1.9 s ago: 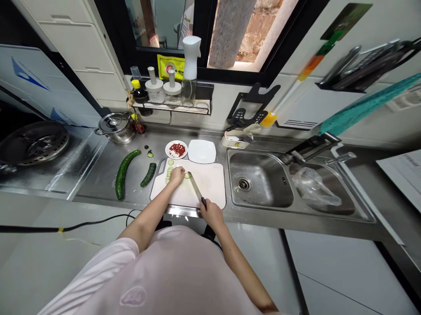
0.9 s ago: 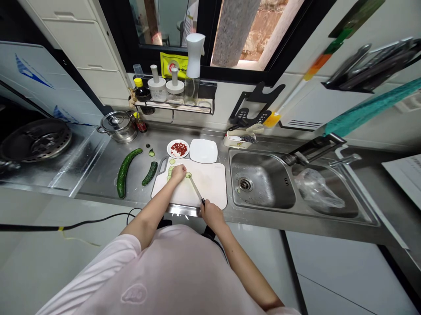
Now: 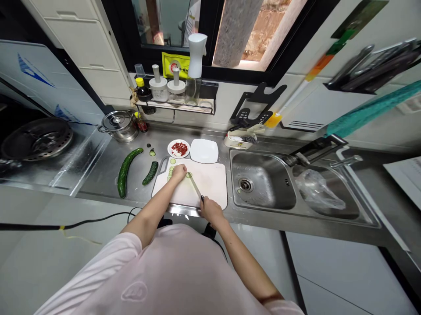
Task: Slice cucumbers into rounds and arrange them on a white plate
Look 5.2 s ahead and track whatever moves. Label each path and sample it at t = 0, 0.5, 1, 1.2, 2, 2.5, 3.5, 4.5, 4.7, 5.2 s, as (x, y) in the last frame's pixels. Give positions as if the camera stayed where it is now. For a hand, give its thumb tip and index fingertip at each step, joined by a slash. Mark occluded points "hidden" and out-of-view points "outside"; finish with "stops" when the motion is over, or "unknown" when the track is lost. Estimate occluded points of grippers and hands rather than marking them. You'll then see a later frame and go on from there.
kitchen knife with black handle: (197, 189) (197, 189) (196, 189) (196, 189) (197, 191) (197, 190) (198, 193) (206, 190) stops
right hand: (202, 201)/(204, 203) (202, 200)/(203, 201) (201, 201)/(203, 202) (201, 200)/(203, 202) (203, 205)/(204, 206) (202, 203)/(203, 204) (203, 207)/(205, 209) (210, 206)/(213, 210) stops

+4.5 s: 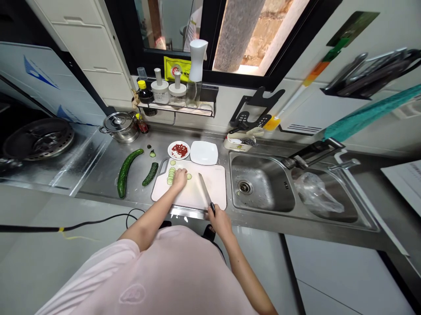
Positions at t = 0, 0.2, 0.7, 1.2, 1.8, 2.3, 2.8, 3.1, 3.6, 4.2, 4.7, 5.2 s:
round cucumber slice: (189, 176) (189, 177) (189, 177) (176, 181) (168, 184) (169, 184) (169, 184) (169, 184) (169, 184) (169, 184) hidden hidden
round cucumber slice: (173, 163) (173, 163) (173, 163) (173, 163) (173, 163) (173, 163) (173, 163) (173, 162) (180, 168) (189, 176) stops
left hand: (185, 174)/(187, 173) (187, 177)/(188, 174) (187, 177)/(187, 177) (181, 183)/(179, 184) (167, 185)/(167, 184) (167, 174)/(166, 171) (173, 165)/(172, 161) (171, 164)/(172, 161) unknown
right hand: (210, 208)/(212, 211) (211, 206)/(213, 210) (210, 206)/(213, 209) (210, 205)/(212, 208) (209, 204)/(212, 207) (209, 204)/(212, 207) (210, 204)/(212, 208) (210, 204)/(212, 207) (210, 204)/(212, 207) (208, 203)/(210, 206) (203, 204)/(205, 206) (203, 203)/(205, 206)

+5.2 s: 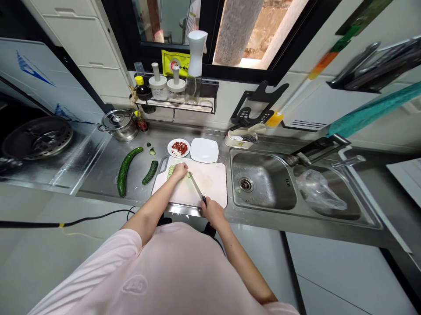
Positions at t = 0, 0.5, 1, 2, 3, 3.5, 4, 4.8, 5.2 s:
right hand: (203, 202)/(205, 204) (202, 201)/(204, 202) (202, 200)/(204, 202) (205, 206)/(207, 208) (202, 201)/(204, 203) (203, 202)/(204, 203) (205, 207)/(207, 209) (207, 211)/(208, 213) (206, 211)/(208, 214)

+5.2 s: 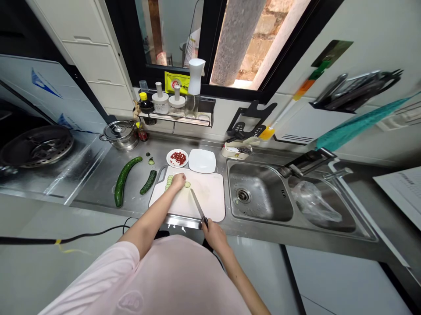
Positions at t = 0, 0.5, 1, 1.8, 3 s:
kitchen knife with black handle: (199, 206) (199, 206) (200, 206) (198, 205) (217, 194)
round cucumber slice: (187, 185) (188, 185) (188, 185) (168, 194) (168, 190)
left hand: (184, 181)/(186, 180) (187, 184)/(187, 182) (187, 184)/(187, 184) (169, 194)/(166, 195) (171, 193)/(172, 190)
right hand: (204, 223)/(205, 226) (204, 222)/(206, 225) (205, 221)/(206, 224) (205, 220)/(207, 224) (217, 206)/(219, 208)

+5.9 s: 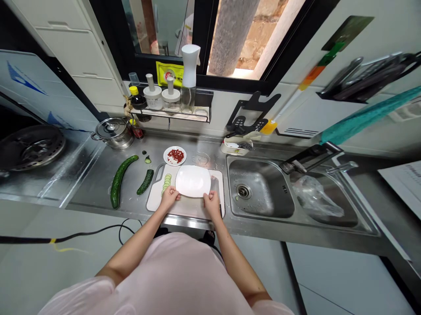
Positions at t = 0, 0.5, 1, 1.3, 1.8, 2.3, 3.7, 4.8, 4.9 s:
round cucumber slice: (164, 192) (164, 192) (164, 192) (164, 192) (164, 192) (164, 192) (184, 186) (190, 186) (189, 185)
left hand: (180, 192)/(176, 191) (178, 197)/(174, 196) (178, 199)/(174, 197) (177, 199)/(174, 197) (168, 196)/(166, 195) (164, 195)/(161, 194) (182, 184)/(179, 182) (184, 182)/(190, 192) (185, 180)/(190, 188)
right hand: (206, 194)/(208, 193) (203, 198)/(205, 197) (203, 200)/(205, 198) (203, 200)/(205, 198) (205, 199)/(209, 193) (205, 198)/(207, 193) (197, 186)/(196, 181) (195, 182)/(192, 183) (195, 183)/(191, 184)

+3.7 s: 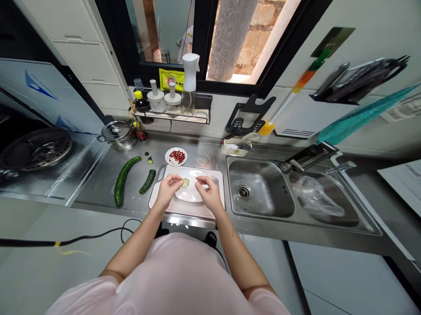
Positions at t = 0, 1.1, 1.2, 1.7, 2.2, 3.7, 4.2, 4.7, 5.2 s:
round cucumber slice: (185, 183) (190, 182) (190, 181) (189, 178) (188, 175) (192, 176) (191, 176) hidden hidden
left hand: (184, 181)/(181, 180) (186, 179)/(191, 189) (186, 178)/(191, 185) (191, 181)/(189, 181) (190, 181)/(186, 176) (188, 178)/(189, 174) (191, 177)/(192, 175) stops

